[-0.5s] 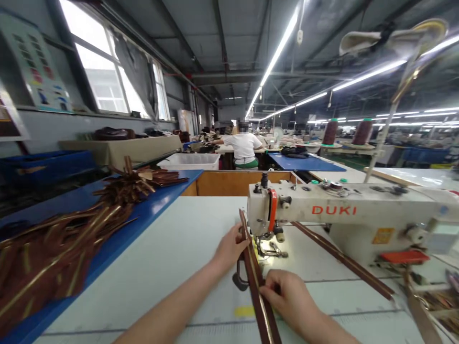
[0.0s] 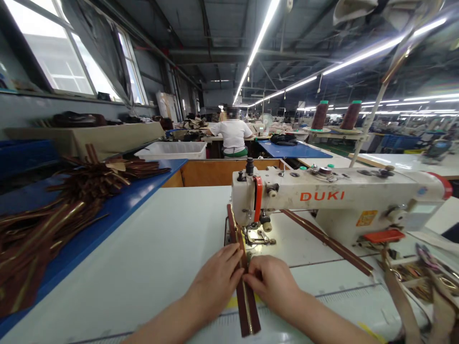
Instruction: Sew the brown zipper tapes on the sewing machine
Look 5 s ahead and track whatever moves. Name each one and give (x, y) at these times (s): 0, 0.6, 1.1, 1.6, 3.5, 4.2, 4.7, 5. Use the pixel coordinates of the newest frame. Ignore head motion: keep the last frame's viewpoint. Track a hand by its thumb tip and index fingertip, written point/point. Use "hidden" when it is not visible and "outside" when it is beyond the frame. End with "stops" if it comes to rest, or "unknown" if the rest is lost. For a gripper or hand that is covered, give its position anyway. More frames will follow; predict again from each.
brown zipper tape with gold teeth: (242, 269) (242, 260) (243, 259) (242, 260) (244, 256) (246, 253) stops
left hand: (240, 268)/(245, 252) (241, 258)/(246, 248) (243, 266)/(247, 249) (243, 267)/(247, 253) (248, 264)/(249, 249) (248, 262)/(249, 247) (247, 264)/(249, 249) (248, 270)/(250, 252)
right hand: (249, 277)/(251, 281) (253, 263)/(246, 261) (250, 262)/(244, 262) (246, 267)/(245, 269) (243, 229)/(243, 232) (243, 227)/(243, 233) (243, 227)/(245, 233) (259, 227)/(258, 231)

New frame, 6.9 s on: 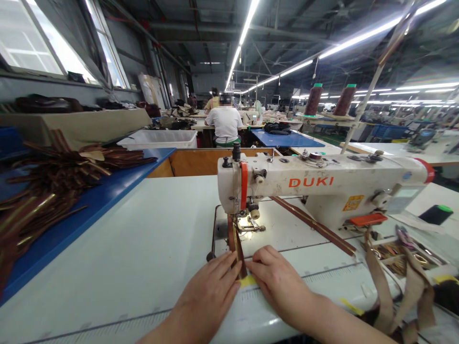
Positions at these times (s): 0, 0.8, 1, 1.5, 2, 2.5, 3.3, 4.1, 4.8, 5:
brown zipper tape with gold teeth: (235, 239) (234, 240) (235, 240) (234, 240) (235, 241) (235, 240) (234, 239) (234, 238) (233, 226) (232, 223)
left hand: (239, 284)/(244, 266) (237, 291)/(247, 276) (236, 292)/(247, 278) (233, 282)/(248, 267) (235, 281)/(250, 271) (235, 280)/(251, 271) (232, 290)/(249, 272) (233, 292)/(249, 274) (235, 261)/(243, 250) (235, 252)/(242, 243)
right hand: (253, 273)/(246, 275) (252, 282)/(246, 284) (251, 286)/(245, 283) (252, 289)/(246, 285) (255, 286)/(246, 281) (253, 288)/(245, 281) (247, 251)/(242, 253) (242, 255)/(240, 254) (240, 240)/(240, 243) (239, 239)/(240, 242)

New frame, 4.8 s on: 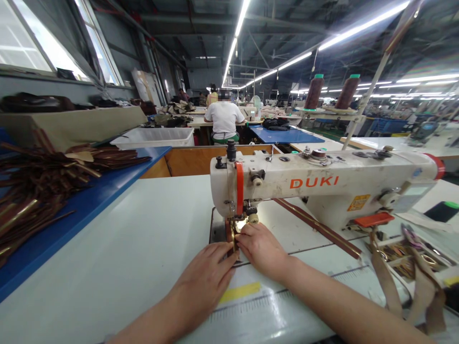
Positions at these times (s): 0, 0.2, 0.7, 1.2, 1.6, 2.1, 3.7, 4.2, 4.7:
brown zipper tape with gold teeth: hidden hidden hidden hidden hidden hidden (176, 298) (164, 291) (151, 278)
left hand: (233, 267)/(241, 255) (233, 257)/(240, 247) (230, 264)/(235, 248) (227, 248)/(233, 238) (225, 240)/(232, 232) (227, 238)/(233, 231) (147, 339)/(144, 320) (168, 285)/(151, 282) (228, 261)/(230, 263)

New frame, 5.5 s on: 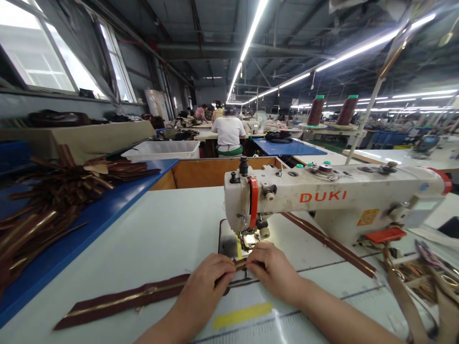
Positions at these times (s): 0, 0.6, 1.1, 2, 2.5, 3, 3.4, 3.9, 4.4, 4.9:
brown zipper tape with gold teeth: (161, 290) (159, 291) (160, 292) outside outside (244, 341) (244, 335) stops
left hand: (230, 271)/(238, 276) (227, 272)/(239, 274) (227, 278)/(241, 275) (236, 289)/(249, 279) (233, 283)/(248, 271) (240, 272)/(249, 262) (241, 268)/(250, 258) (238, 269)/(248, 256) (238, 265)/(248, 255) (238, 264)/(247, 255)
right hand: (250, 265)/(248, 273) (251, 265)/(251, 270) (251, 264)/(250, 269) (250, 260)/(247, 264) (254, 261)/(249, 266) (250, 275)/(249, 276) (249, 273)/(250, 275) (248, 274)/(249, 275) (248, 270)/(249, 273) (248, 269)/(250, 273)

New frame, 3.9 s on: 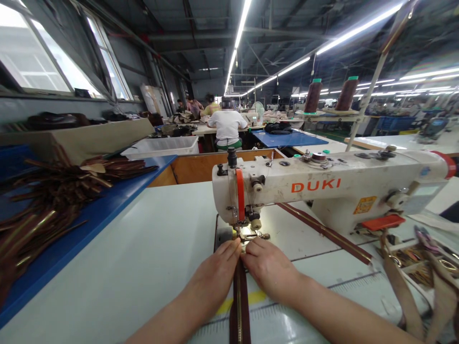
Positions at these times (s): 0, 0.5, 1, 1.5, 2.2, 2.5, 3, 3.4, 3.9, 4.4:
brown zipper tape with gold teeth: (240, 318) (240, 318) (240, 321) (240, 321) (244, 320) (248, 312) (249, 306) stops
left hand: (234, 260)/(244, 247) (234, 257)/(244, 246) (234, 256)/(243, 247) (235, 257)/(243, 253) (236, 259)/(244, 250) (245, 326)/(257, 306) (256, 339)/(258, 307) (254, 329)/(262, 301) (255, 326)/(261, 298) (252, 330)/(266, 304)
right hand: (244, 265)/(245, 266) (244, 261)/(245, 263) (244, 260)/(246, 263) (244, 260)/(246, 264) (246, 254)/(245, 257) (256, 276)/(250, 286) (261, 288)/(255, 303) (259, 289)/(253, 304) (259, 291)/(250, 300) (253, 300)/(248, 298)

